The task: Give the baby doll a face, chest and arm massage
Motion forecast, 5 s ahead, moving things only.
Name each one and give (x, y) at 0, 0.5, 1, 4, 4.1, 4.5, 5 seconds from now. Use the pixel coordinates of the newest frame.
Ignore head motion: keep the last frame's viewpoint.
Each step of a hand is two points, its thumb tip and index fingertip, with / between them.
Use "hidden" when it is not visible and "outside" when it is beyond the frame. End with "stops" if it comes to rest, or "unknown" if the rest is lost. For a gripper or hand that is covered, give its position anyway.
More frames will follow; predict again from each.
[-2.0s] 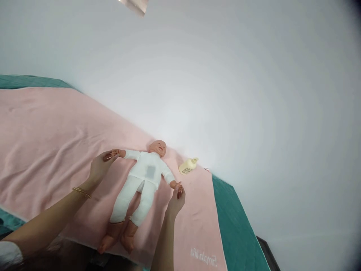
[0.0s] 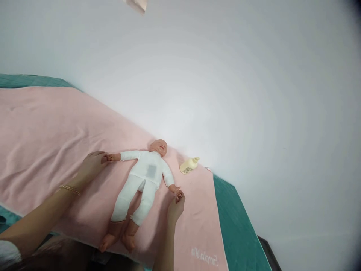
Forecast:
left hand: (110, 160)/(110, 160) (140, 162)/(142, 158) (146, 173)/(151, 165) (107, 158)/(107, 158) (107, 159)/(107, 160) (122, 152)/(121, 146) (147, 172)/(152, 168)
right hand: (177, 192)/(179, 191) (168, 178)/(170, 173) (155, 178)/(156, 172) (176, 194)/(179, 193) (176, 193)/(179, 193) (180, 184)/(183, 181) (153, 176)/(153, 171)

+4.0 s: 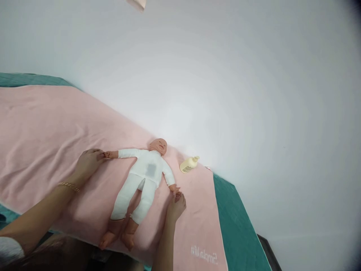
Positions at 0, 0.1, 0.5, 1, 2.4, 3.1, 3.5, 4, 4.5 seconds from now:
left hand: (107, 157)/(107, 157) (107, 158)/(107, 158) (121, 151)/(121, 145) (147, 171)/(151, 167) (111, 154)/(109, 151) (148, 170)/(151, 169) (141, 164)/(144, 161) (110, 154)/(110, 154) (114, 153)/(114, 152)
right hand: (176, 193)/(179, 192) (176, 192)/(178, 192) (180, 183)/(183, 180) (153, 175)/(153, 170) (178, 192)/(181, 190) (153, 176)/(155, 171) (165, 179)/(168, 174) (175, 196)/(178, 191) (177, 187)/(180, 184)

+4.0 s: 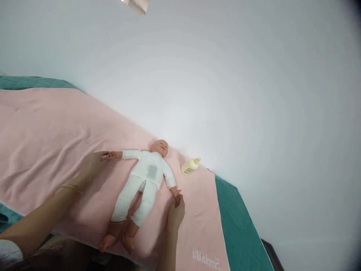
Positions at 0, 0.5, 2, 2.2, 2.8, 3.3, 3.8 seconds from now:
right hand: (176, 198)/(179, 193) (178, 189)/(181, 186) (179, 195)/(180, 191) (176, 196)/(180, 193) (176, 196)/(181, 193) (189, 174)/(189, 172) (177, 148)/(176, 150)

